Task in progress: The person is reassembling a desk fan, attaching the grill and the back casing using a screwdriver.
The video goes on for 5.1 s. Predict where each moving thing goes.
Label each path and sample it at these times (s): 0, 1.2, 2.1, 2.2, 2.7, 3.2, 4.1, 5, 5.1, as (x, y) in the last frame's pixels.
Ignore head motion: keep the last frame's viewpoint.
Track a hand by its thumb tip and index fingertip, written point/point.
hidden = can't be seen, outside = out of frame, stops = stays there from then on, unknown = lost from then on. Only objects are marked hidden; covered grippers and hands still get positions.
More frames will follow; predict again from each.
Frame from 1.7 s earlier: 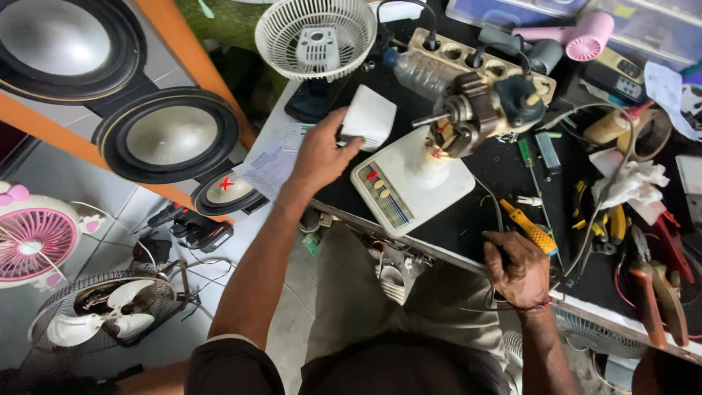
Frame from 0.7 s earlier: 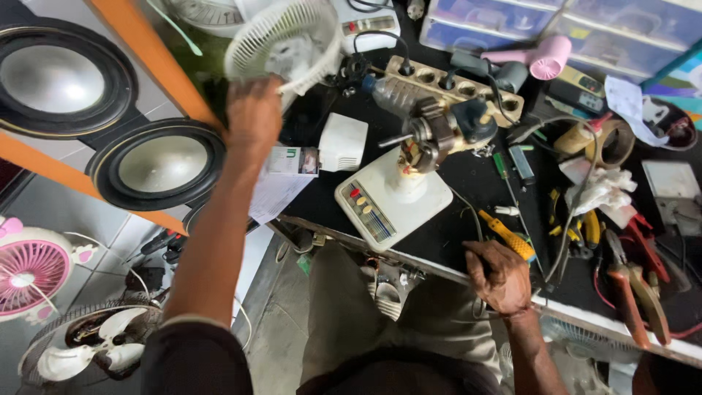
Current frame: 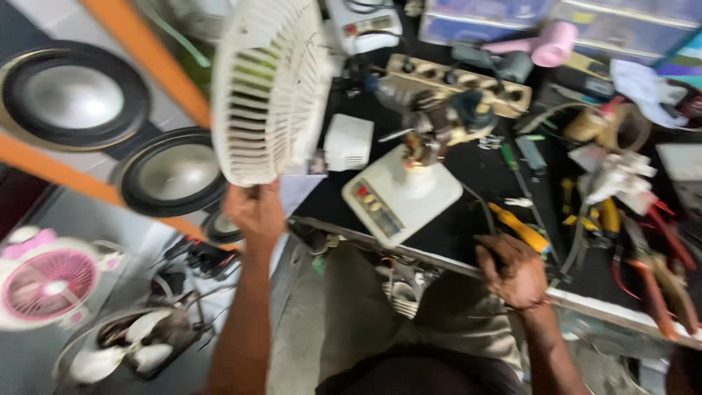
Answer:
round white fan grill: (272, 82) (383, 159) (402, 208) (458, 198) (648, 228) (633, 215) (529, 180) (500, 125) (499, 124)
desk fan base with motor: (417, 170) (417, 170) (417, 170) (417, 170) (421, 167) (427, 169) (469, 76) (441, 215) (441, 215)
left hand: (275, 166)/(264, 164) (370, 236)/(370, 229) (360, 293)/(306, 294) (358, 265)/(327, 227) (429, 180)/(442, 152) (437, 176)/(442, 141) (439, 161)/(425, 144) (447, 183)/(420, 133) (439, 168)/(422, 132)
right hand: (476, 249)/(474, 239) (420, 275)/(425, 205) (479, 250)/(496, 209) (520, 253)/(539, 228) (656, 280)/(664, 266) (655, 275)/(680, 251) (576, 201)/(599, 170) (551, 153)/(561, 130) (550, 151)/(560, 129)

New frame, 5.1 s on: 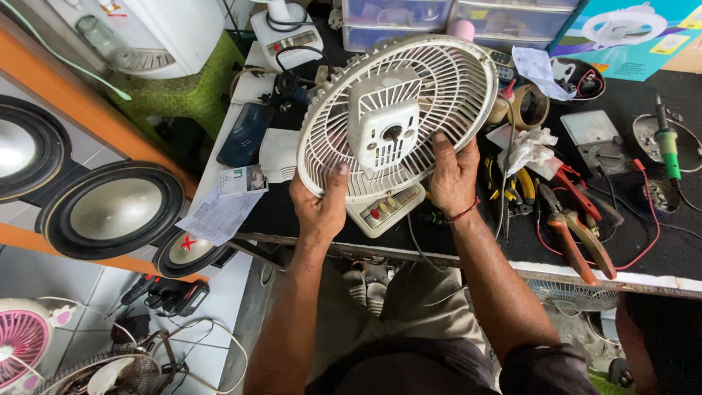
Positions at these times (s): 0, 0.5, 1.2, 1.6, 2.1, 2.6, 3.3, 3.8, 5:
round white fan grill: (393, 118) (393, 121) (390, 118) (391, 122) (406, 119) (428, 136) (424, 139) (408, 136) (381, 118)
desk fan base with motor: (385, 210) (385, 210) (385, 210) (385, 210) (362, 194) (370, 176) (363, 173) (348, 171) (335, 193)
left hand: (348, 166)/(327, 136) (332, 168)/(326, 147) (340, 172)/(330, 142) (299, 81)/(343, 51) (341, 96)/(334, 60) (329, 104)/(329, 73) (324, 97)/(329, 69) (331, 100)/(327, 69) (332, 96)/(334, 68)
right hand: (442, 136)/(446, 115) (442, 135)/(443, 122) (355, 156)/(419, 102) (349, 153)/(421, 104) (363, 156)/(425, 94) (366, 168)/(413, 103) (377, 182)/(422, 118) (368, 182)/(414, 119) (349, 178)/(419, 93)

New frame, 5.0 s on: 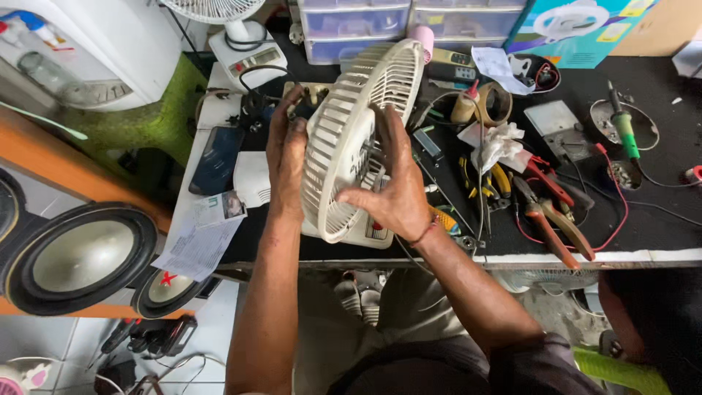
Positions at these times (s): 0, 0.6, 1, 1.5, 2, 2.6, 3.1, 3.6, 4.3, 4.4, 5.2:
round white fan grill: (356, 137) (363, 136) (363, 136) (356, 135) (342, 140) (343, 134) (358, 118) (360, 128) (361, 131) (362, 130) (357, 136)
desk fan base with motor: (318, 214) (379, 219) stops
crumpled white tissue: (499, 146) (499, 146) (496, 144) (416, 59) (407, 68) (397, 62) (375, 119) (358, 161) (364, 189) (402, 148) (383, 110)
left hand: (305, 121)/(303, 91) (204, 258)/(203, 180) (225, 278)/(210, 201) (343, 204)/(299, 157) (322, 214)/(297, 159) (317, 213)/(289, 154) (320, 210)/(287, 155) (323, 211)/(289, 161) (321, 210)/(286, 158) (323, 210)/(288, 158) (319, 214)/(289, 161)
right hand: (332, 201)/(391, 108) (523, 105)/(514, 101) (509, 148)/(504, 142) (377, 107)/(378, 88) (349, 140)/(350, 144) (359, 126)/(365, 125) (335, 161)/(335, 164) (351, 203)/(360, 208) (375, 208)/(371, 195) (412, 163)/(403, 147) (402, 101)/(396, 102)

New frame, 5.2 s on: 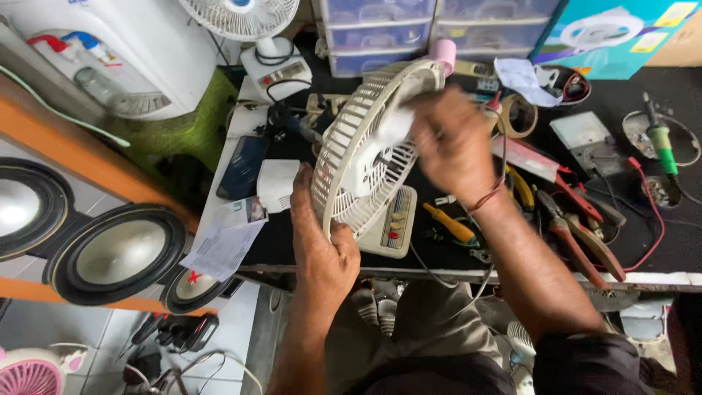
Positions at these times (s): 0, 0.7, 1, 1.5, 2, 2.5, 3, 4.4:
round white fan grill: (367, 148) (369, 148) (372, 147) (376, 149) (379, 144) (380, 144) (379, 149) (391, 146)
crumpled white tissue: (395, 123) (383, 129) (402, 123) (404, 140) (387, 182) (355, 204) (478, 147) (478, 147)
yellow-handled screwdriver: (448, 223) (448, 223) (448, 223) (448, 223) (448, 223) (448, 223) (448, 223) (499, 221)
left hand: (329, 222)/(302, 171) (331, 216)/(308, 172) (326, 215)/(305, 169) (327, 211)/(306, 168) (326, 213)/(304, 167) (325, 216)/(303, 168) (360, 219)/(298, 168) (268, 191)/(280, 102)
right hand: (413, 114)/(407, 116) (392, 118)/(379, 112) (403, 134)/(397, 152) (402, 166)/(394, 178) (382, 197)/(387, 195) (369, 202)/(369, 202) (507, 145)/(505, 128) (519, 254)/(522, 241)

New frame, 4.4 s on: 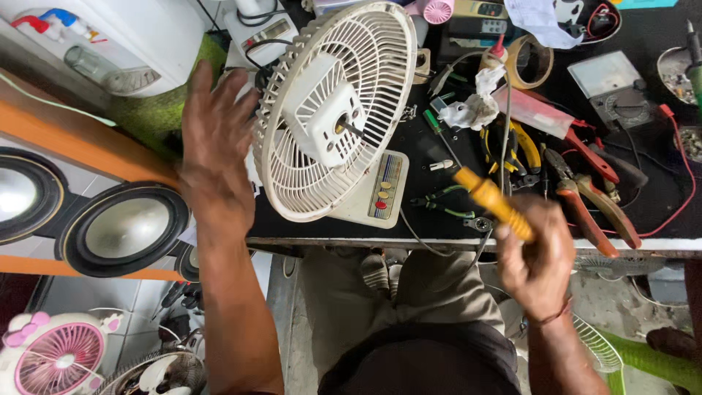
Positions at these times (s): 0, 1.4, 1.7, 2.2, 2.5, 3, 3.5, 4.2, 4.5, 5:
round white fan grill: (335, 112) (329, 112) (328, 109) (324, 108) (321, 103) (323, 112) (335, 108) (328, 105) stops
yellow-handled screwdriver: (479, 190) (397, 194) (391, 189) (391, 192) (384, 185) (384, 192) (380, 190) (382, 194) (375, 192) (374, 192)
left hand: (177, 174)/(204, 69) (270, 203)/(270, 89) (261, 205)/(266, 85) (265, 203)/(265, 89) (263, 199)/(253, 88) (266, 162)/(236, 106) (279, 177)/(239, 104) (266, 173)/(229, 104) stops
right hand: (506, 224)/(511, 209) (428, 229)/(439, 192) (432, 226)/(453, 190) (428, 234)/(437, 209) (421, 225)/(437, 195) (424, 232)/(439, 195) (430, 231)/(446, 210) (424, 237)/(430, 225) (430, 234)/(441, 214) (428, 236)/(441, 211)

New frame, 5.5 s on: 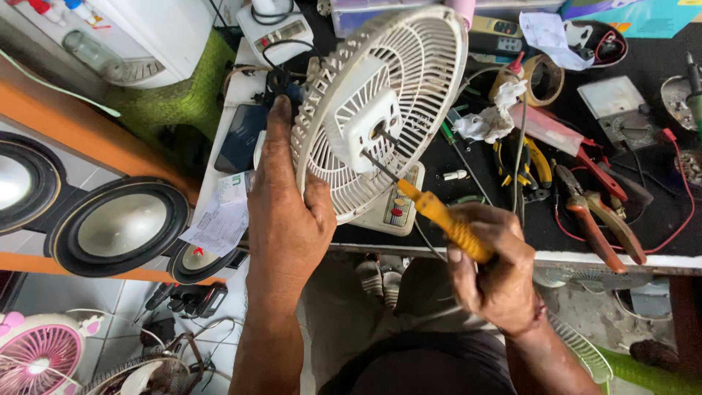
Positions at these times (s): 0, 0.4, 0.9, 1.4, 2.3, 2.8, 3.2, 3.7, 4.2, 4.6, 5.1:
left hand: (305, 173)/(278, 106) (303, 175)/(277, 108) (304, 181)/(282, 106) (304, 184)/(280, 106) (313, 174)/(287, 108) (317, 171)/(290, 107) (320, 176)/(290, 111) (317, 173)/(290, 110) (322, 170)/(294, 111) stops
right hand: (456, 249)/(464, 231) (458, 238)/(462, 205) (461, 239)/(463, 205) (468, 239)/(483, 206) (477, 236)/(489, 203) (477, 238)/(484, 205) (470, 234)/(490, 203) (479, 232)/(495, 202) (468, 243)/(489, 218) (481, 235)/(496, 200) (470, 236)/(484, 218)

